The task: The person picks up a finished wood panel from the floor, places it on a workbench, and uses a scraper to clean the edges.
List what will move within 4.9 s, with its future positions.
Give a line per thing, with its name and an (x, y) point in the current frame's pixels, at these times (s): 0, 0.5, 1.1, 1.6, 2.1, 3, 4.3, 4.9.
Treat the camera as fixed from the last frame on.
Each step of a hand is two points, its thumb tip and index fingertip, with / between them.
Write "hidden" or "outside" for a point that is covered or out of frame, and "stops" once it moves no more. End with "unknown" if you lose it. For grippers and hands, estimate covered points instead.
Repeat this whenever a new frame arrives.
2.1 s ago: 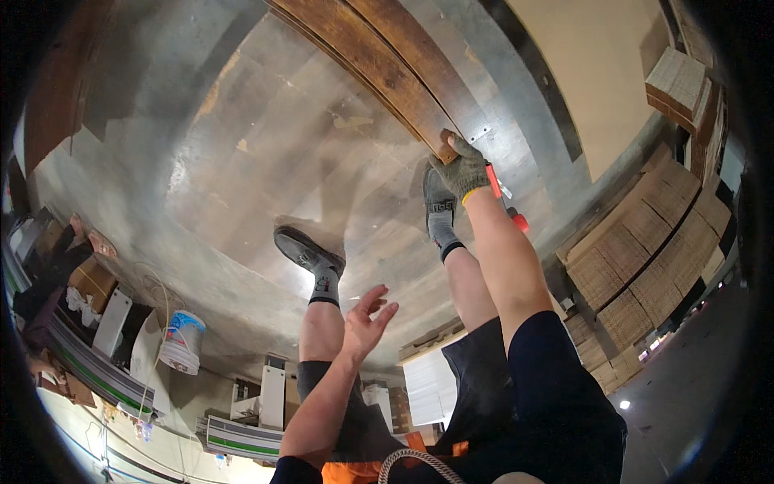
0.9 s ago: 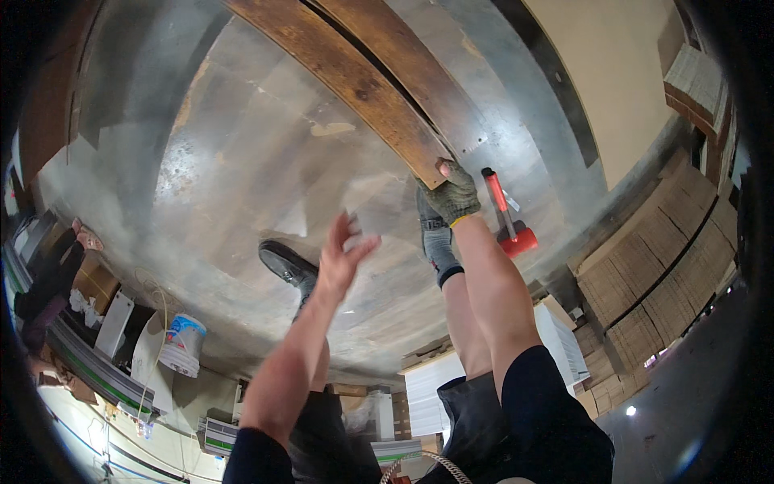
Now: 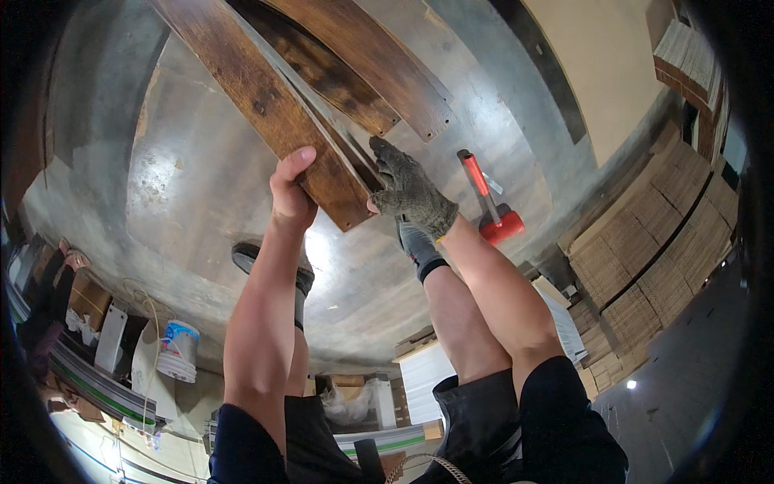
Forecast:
bundle of brown wood-grain strips: (272, 109) (256, 135) (185, 459) (255, 478) (356, 481) (300, 471) (288, 445) (294, 453)
left hand: (311, 148)/(324, 136) (210, 115)/(250, 92) (186, 478)/(190, 446) outside/(259, 473) outside/(353, 477) (304, 480)/(296, 468) (307, 451)/(291, 452) (306, 449)/(295, 454)
right hand: (368, 202)/(371, 142) (319, 258)/(331, 151) (342, 472)/(336, 424) (288, 384)/(246, 298) (57, 326)/(51, 312) (290, 471)/(291, 460) (302, 439)/(303, 439) (283, 452)/(280, 457)

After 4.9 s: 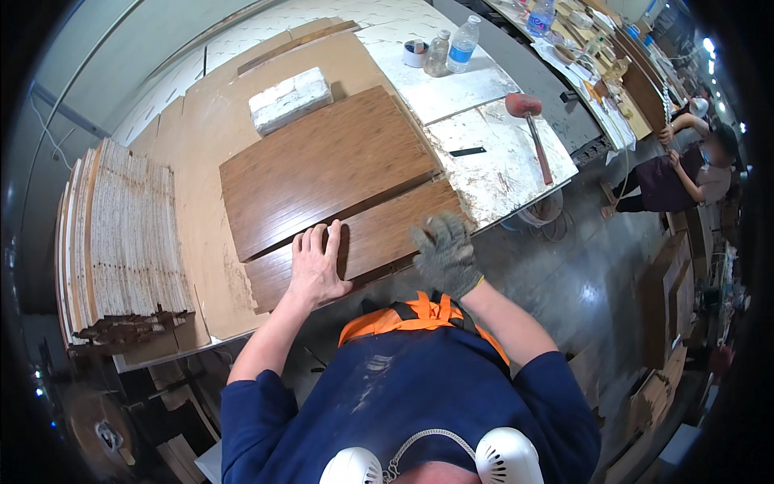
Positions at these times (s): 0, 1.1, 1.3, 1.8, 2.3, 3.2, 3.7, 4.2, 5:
left hand: (347, 282)/(335, 221) (290, 305)/(237, 290) (290, 307)/(246, 282) (291, 303)/(236, 278) (285, 311)/(242, 265) (278, 307)/(231, 273) (285, 307)/(245, 281) (283, 306)/(240, 285) (289, 306)/(252, 285)
right hand: (424, 257)/(418, 232) (444, 233)/(454, 181) (443, 231)/(451, 179) (444, 233)/(447, 183) (441, 237)/(443, 177) (442, 233)/(444, 176) (440, 235)/(445, 182) (442, 233)/(448, 184) (436, 232)/(442, 188)

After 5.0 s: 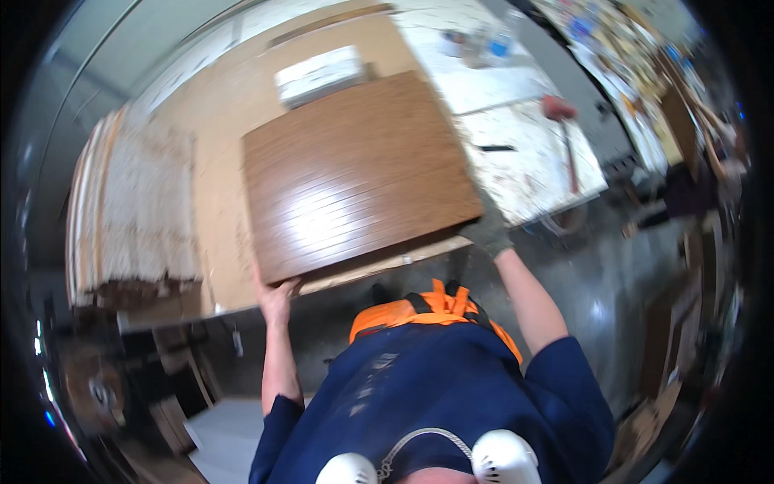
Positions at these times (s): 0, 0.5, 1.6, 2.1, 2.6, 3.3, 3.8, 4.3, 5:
right hand: (460, 227)/(472, 183) (472, 226)/(484, 188) (462, 228)/(477, 181) (456, 230)/(475, 184) (457, 228)/(475, 185) (456, 226)/(470, 185) (462, 227)/(481, 186) (464, 227)/(483, 190) (463, 231)/(482, 195)

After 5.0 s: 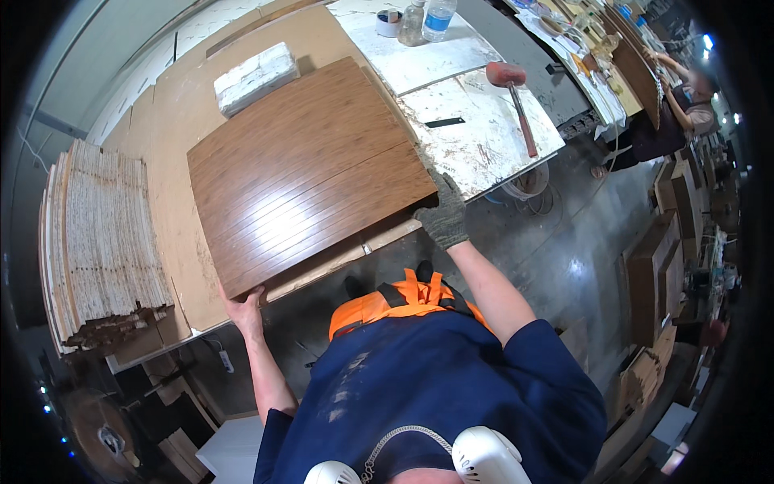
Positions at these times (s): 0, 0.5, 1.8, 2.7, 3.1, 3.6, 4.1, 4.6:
bundle of brown wood-grain strips: (330, 226) (335, 221) (332, 220) (333, 220) (329, 221) (328, 222) (312, 230) (291, 235)
right hand: (418, 212)/(432, 172) (417, 215)/(433, 176) (420, 214)/(434, 176) (414, 214)/(428, 165) (411, 213)/(421, 154) (411, 212)/(420, 155) (410, 213)/(416, 158) (415, 207)/(424, 161)

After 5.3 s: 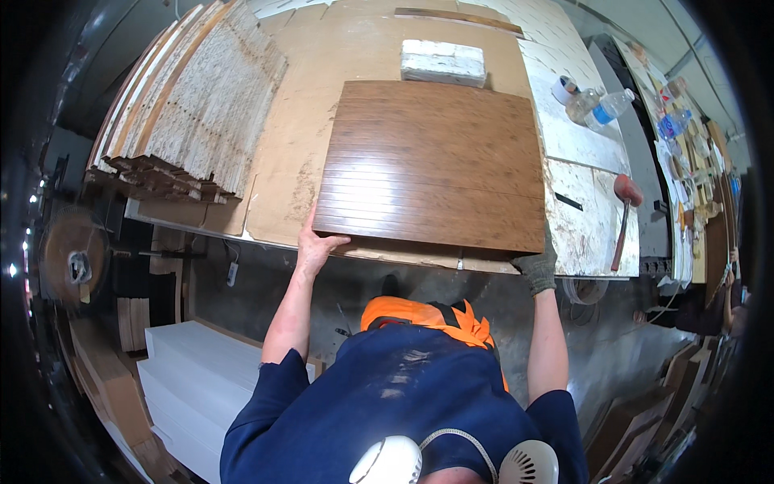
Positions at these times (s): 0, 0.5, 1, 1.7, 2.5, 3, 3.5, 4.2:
bundle of brown wood-grain strips: (429, 215) (454, 223) (486, 237) (498, 251) (516, 248) stops
left hand: (349, 241)/(327, 200) (341, 238)/(320, 199) (410, 249)/(413, 188) (425, 234)/(441, 181) (437, 229)/(457, 175) (432, 235)/(449, 179) (429, 239)/(445, 184) (430, 241)/(447, 187)
right hand: (507, 255)/(537, 220) (504, 253)/(531, 221) (505, 250)/(531, 215) (509, 262)/(542, 238) (382, 396)/(377, 398) (460, 398)/(463, 406) (457, 391)/(461, 397) (458, 384)/(462, 389)

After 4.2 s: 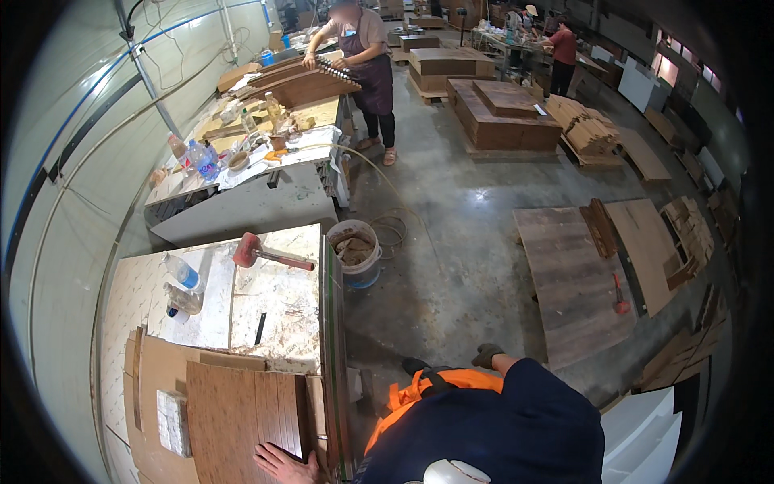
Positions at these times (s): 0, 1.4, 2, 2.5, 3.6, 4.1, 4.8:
bundle of brown wood-grain strips: (282, 433) (282, 433) (282, 433) (282, 433) (282, 433) (282, 433) (305, 466)
thin black scraper blade: (260, 328) (260, 328) (260, 328) (260, 328) (229, 319) (198, 457) outside
left hand: (313, 453)/(264, 445) (319, 453)/(271, 446) (324, 455)/(276, 448) (327, 458)/(277, 449) (322, 448)/(274, 441) outside outside
right hand: (471, 364)/(479, 353) (471, 360)/(475, 348) (300, 268)/(299, 246) (288, 255)/(280, 244) (245, 311)/(240, 309) (203, 434)/(195, 439) (202, 478)/(198, 477)

